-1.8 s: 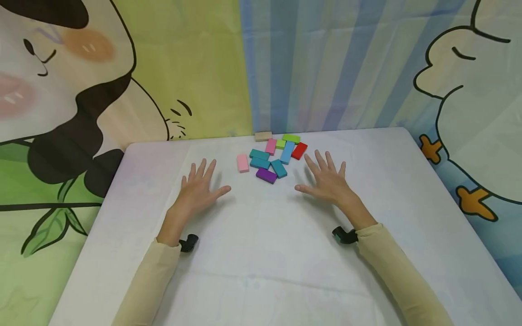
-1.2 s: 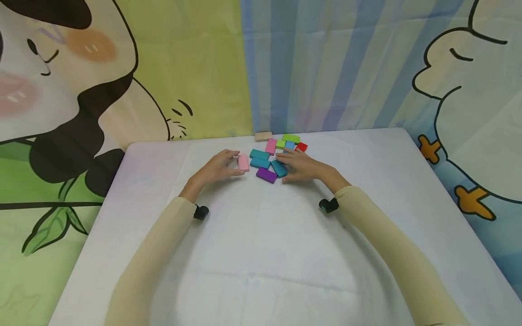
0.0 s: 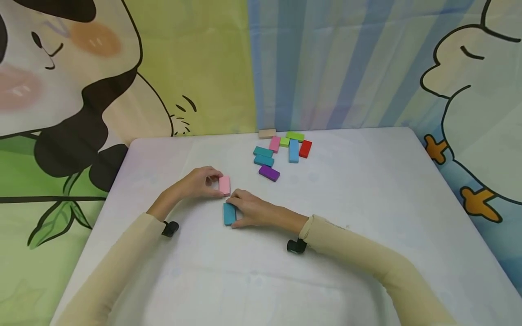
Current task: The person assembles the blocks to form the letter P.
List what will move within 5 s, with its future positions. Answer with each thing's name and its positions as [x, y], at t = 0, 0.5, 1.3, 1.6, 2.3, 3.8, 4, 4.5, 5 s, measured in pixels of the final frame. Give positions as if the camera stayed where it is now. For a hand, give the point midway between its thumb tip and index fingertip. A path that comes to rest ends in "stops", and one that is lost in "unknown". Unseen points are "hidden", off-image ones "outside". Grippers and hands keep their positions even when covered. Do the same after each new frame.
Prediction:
light pink block: [224, 185] [223, 186] [222, 188] [223, 189] [223, 190] [219, 200] [219, 200] [218, 202] [218, 205]
teal block: [229, 214] [223, 210] [220, 210] [221, 210] [220, 212] [216, 221] [216, 222] [215, 225] [215, 227]
light blue block: [294, 151] [294, 151] [294, 151] [294, 151] [293, 151] [223, 175] [222, 176] stops
left hand: [220, 187] [219, 189] [217, 191] [218, 198] [218, 200] [214, 208] stops
right hand: [226, 216] [220, 212] [217, 210] [229, 199] [293, 157] [219, 176] [218, 179] [217, 181] [217, 183]

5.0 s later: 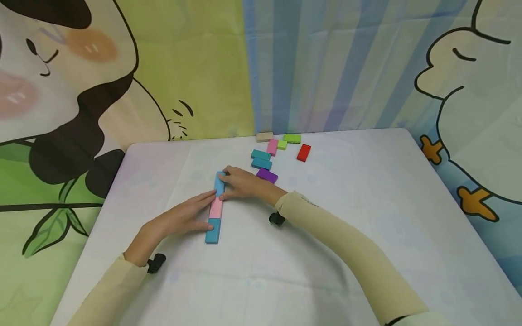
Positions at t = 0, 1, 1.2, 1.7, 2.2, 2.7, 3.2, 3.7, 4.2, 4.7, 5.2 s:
purple block: [267, 176] [262, 182] [260, 183] [223, 163] stops
teal block: [261, 164] [261, 164] [261, 164] hidden hidden hidden [260, 168] [259, 170] [248, 161] [224, 148] [222, 149]
right hand: [215, 187] [263, 187] [257, 183] [221, 164] [218, 165] [228, 160] [262, 176] [261, 176] [245, 165] [221, 149] [222, 154]

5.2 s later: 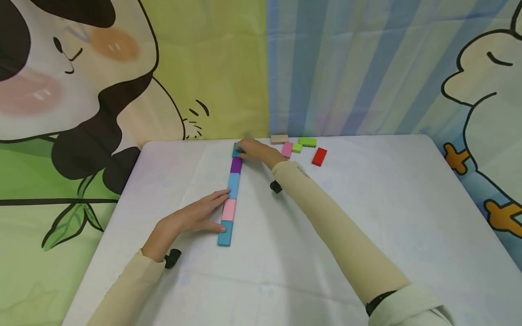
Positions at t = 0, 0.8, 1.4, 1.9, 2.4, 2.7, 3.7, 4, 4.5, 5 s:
teal block: hidden hidden [271, 167] [244, 138] [239, 138] [239, 139] [235, 143] [236, 142] stops
right hand: [236, 155] [243, 151] [267, 167] [244, 143] [236, 141] [233, 140] [232, 146] [235, 146] [239, 147] [239, 150]

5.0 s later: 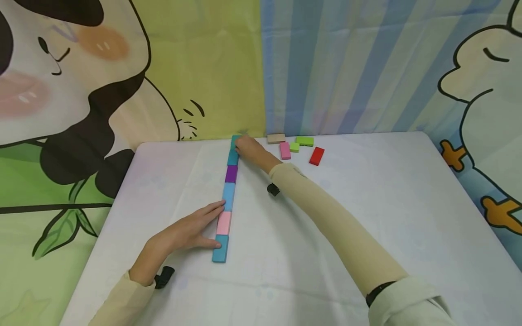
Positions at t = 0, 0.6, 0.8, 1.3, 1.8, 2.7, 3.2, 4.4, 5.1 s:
dark pink block: [285, 150] [281, 154] [280, 155] [277, 158] [249, 140] stops
red block: [316, 156] [316, 156] [316, 156] [316, 156] [316, 156] [316, 156] [316, 157] [280, 155] [264, 149]
right hand: [235, 151] [276, 158] [277, 162] [275, 160] [248, 142] [264, 143] [314, 159] [278, 159] [262, 152]

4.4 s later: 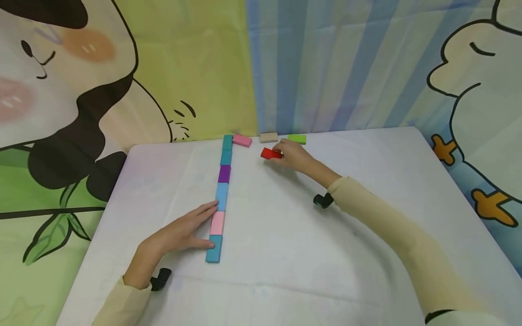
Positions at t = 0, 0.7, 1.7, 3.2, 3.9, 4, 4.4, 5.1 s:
red block: [272, 154] [256, 148] stops
plain wooden block: [268, 137] [268, 137] [266, 138] [268, 166] stops
long lime green block: [298, 139] [298, 139] [298, 139] [298, 139] [298, 139] [298, 139] [295, 140] [257, 174]
right hand: [271, 158] [255, 151] [268, 140] [267, 173] [276, 154] [287, 145] [296, 143] [257, 175]

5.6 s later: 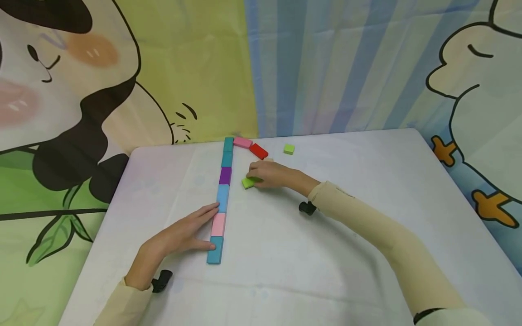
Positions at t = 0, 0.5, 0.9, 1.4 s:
small lime green square block: [289, 149] [288, 149] [288, 150] [234, 183]
right hand: [248, 183] [267, 155] [286, 150] [234, 182]

